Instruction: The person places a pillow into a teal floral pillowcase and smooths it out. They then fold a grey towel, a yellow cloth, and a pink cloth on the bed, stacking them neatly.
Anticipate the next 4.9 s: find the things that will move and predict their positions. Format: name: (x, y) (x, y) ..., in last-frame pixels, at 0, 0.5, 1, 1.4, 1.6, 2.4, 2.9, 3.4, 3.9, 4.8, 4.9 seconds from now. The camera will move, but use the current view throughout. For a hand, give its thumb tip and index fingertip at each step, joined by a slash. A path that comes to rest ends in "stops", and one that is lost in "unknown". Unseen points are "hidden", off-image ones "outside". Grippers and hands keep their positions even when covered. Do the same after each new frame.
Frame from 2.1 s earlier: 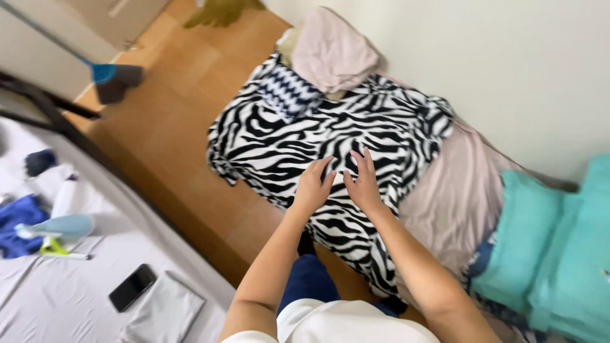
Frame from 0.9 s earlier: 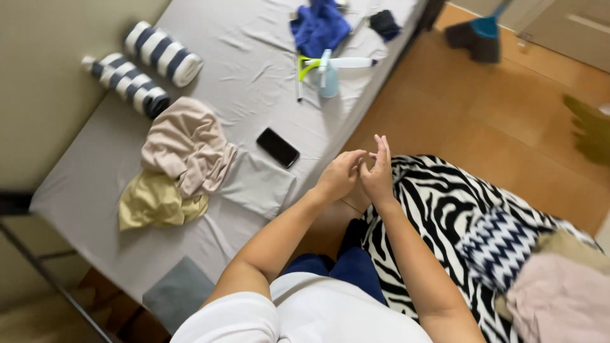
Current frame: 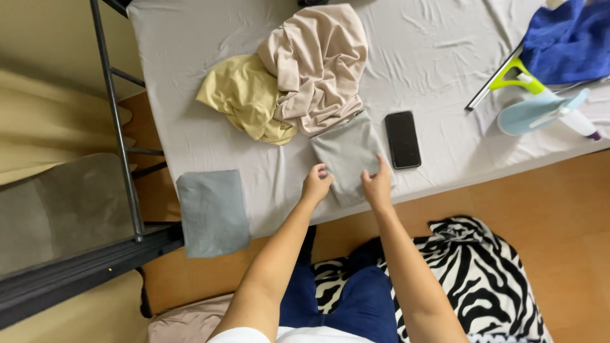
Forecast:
light grey folded cloth: (347, 157) (372, 144) (377, 141) (371, 166) (362, 166) (340, 176) (337, 182) (337, 182) (337, 182) (354, 172) (353, 171)
blue-grey folded cloth: (213, 212) (213, 212) (213, 212) (213, 212) (213, 212) (226, 218) (244, 210) (293, 251) (317, 262) (262, 205) (262, 204)
left hand: (332, 176)/(323, 165) (359, 156)/(356, 159) (384, 157)/(386, 152) (362, 165)/(373, 151) (349, 162)/(361, 146) (238, 202)/(232, 195) (235, 200)/(215, 198) (273, 293)/(281, 271) (299, 312)/(295, 257) (299, 214)/(300, 202) (304, 213)/(304, 201)
right hand: (365, 170)/(379, 152) (355, 175)/(372, 158) (362, 177)/(394, 161) (401, 182)/(398, 178) (382, 184)/(373, 177) (363, 193)/(369, 186) (261, 220)/(279, 208) (302, 227)/(294, 216) (337, 258)/(329, 234) (357, 188)/(384, 190) (357, 185)/(382, 189)

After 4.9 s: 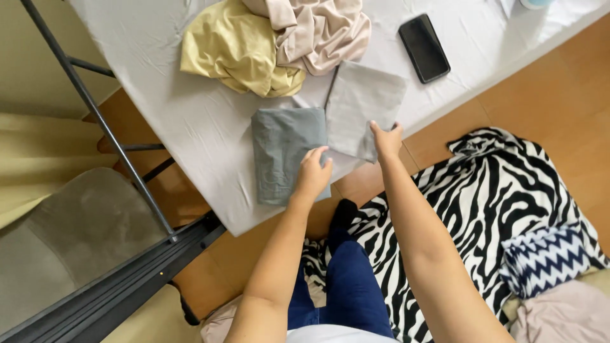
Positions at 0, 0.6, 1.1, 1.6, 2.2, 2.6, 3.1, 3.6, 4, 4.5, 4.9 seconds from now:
light grey folded cloth: (365, 110) (336, 106) (321, 128) (363, 131) stops
blue-grey folded cloth: (289, 152) (403, 185) stops
yellow cloth: (235, 51) (235, 51) (235, 51) (263, 40) (307, 63) outside outside outside outside outside outside
left hand: (329, 160)/(326, 147) (326, 133)/(302, 113) (339, 157)/(336, 132) (342, 171)/(331, 146) (347, 168)/(336, 142) (408, 168)/(396, 133) (497, 222)/(512, 217) (567, 318)/(573, 316) (536, 290)/(555, 279) outside/(518, 341) (563, 335)/(559, 333)
right hand: (372, 123)/(398, 122) (359, 124)/(353, 109) (338, 119)/(342, 108) (294, 83)/(293, 79) (384, 76)/(392, 67) outside outside (462, 326)/(522, 335) (539, 336)/(528, 320) outside outside

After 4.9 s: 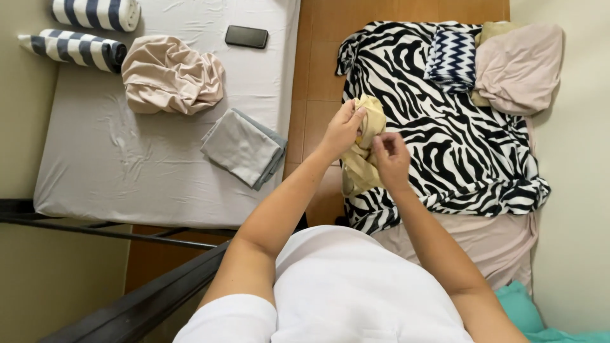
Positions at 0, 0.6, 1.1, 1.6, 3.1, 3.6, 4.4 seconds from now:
yellow cloth: (365, 143) (354, 121) (351, 141) (388, 147) (368, 149) (352, 149) (374, 152)
left hand: (365, 108)/(369, 109) (319, 95)/(325, 86) (363, 153)/(358, 146) (362, 158)/(361, 154) (353, 126)/(365, 124) (325, 111)/(335, 112) (358, 147)/(361, 140)
right hand: (375, 139)/(379, 141) (367, 133)/(366, 127) (378, 126)/(370, 128) (424, 111)/(403, 112) (359, 148)/(360, 141) (370, 152)/(366, 152) (405, 127)/(382, 134)

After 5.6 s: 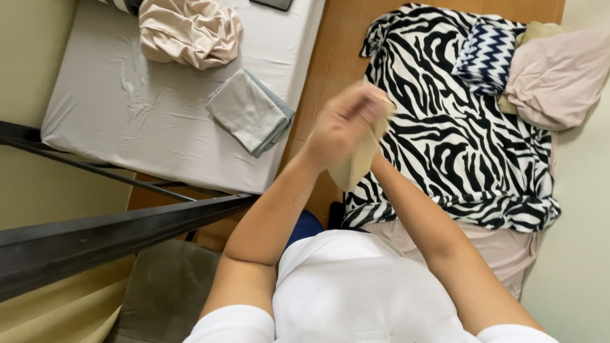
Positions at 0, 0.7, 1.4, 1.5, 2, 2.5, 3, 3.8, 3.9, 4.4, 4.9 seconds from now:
yellow cloth: (362, 152) (394, 132) (354, 142) (352, 142) (372, 126) (405, 97) (375, 122) (360, 114) (361, 121) (381, 131) (382, 164)
left hand: (378, 106)/(385, 108) (386, 106)/(387, 100) (383, 58)/(382, 69) (386, 64)/(383, 73) (392, 76)/(397, 84) (310, 50)/(312, 57) (270, 44)/(271, 49) (253, 53)/(249, 39) (314, 56)/(305, 30) (402, 81)/(409, 75) (415, 124)/(421, 98)
right hand: (360, 127)/(354, 117) (406, 77)/(406, 81) (382, 128)/(384, 115) (380, 115)/(380, 107) (391, 100)/(393, 94) (532, 54)/(539, 55) (496, 108)/(500, 101) (485, 67)/(488, 75) (443, 74)/(449, 78) (399, 133)/(397, 130) (413, 109)/(409, 113)

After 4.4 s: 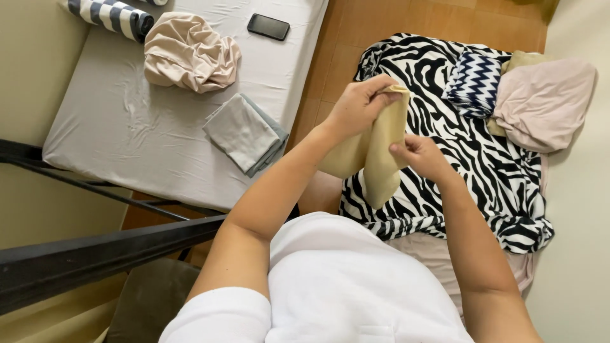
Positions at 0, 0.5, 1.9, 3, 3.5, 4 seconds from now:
yellow cloth: (376, 143) (378, 174) (356, 132) (369, 154) (387, 178) (420, 162)
left hand: (393, 95)/(398, 90) (406, 134)/(411, 112) (342, 100)/(343, 97) (364, 131)/(378, 121) (397, 120)/(399, 115) (360, 107)/(361, 108)
right hand: (393, 147)/(392, 146) (405, 123)/(401, 127) (421, 128)/(420, 124) (410, 127)/(394, 128) (419, 128)/(405, 120) (486, 124)/(482, 121)

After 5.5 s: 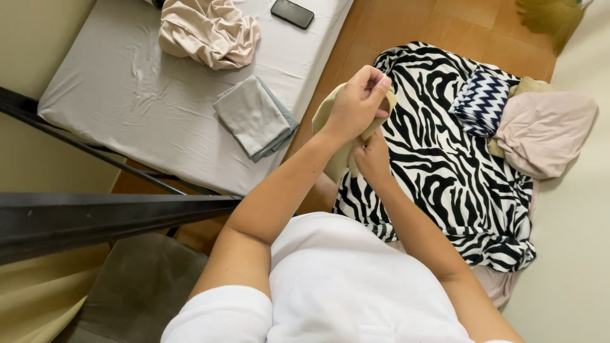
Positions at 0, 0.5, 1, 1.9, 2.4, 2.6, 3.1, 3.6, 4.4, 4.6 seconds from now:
yellow cloth: (351, 129) (376, 126) (396, 122) (372, 129) (372, 127) (370, 113) (359, 135) (352, 151) (388, 131) (382, 128)
left hand: (387, 79)/(386, 87) (349, 58)/(341, 49) (408, 162)/(397, 140) (330, 87)/(332, 76) (307, 95)/(310, 86) (280, 76)/(284, 69) (360, 117)/(365, 113) (357, 127)/(363, 123) (320, 87)/(321, 80) (319, 86)/(322, 83)
right hand: (351, 138)/(354, 130) (402, 122)/(405, 139) (423, 113)/(416, 125) (428, 121)/(429, 116) (433, 109)/(433, 104) (456, 108)/(452, 101) (377, 128)/(370, 120) (380, 125)/(376, 117) (483, 126)/(479, 121) (465, 128)/(465, 122)

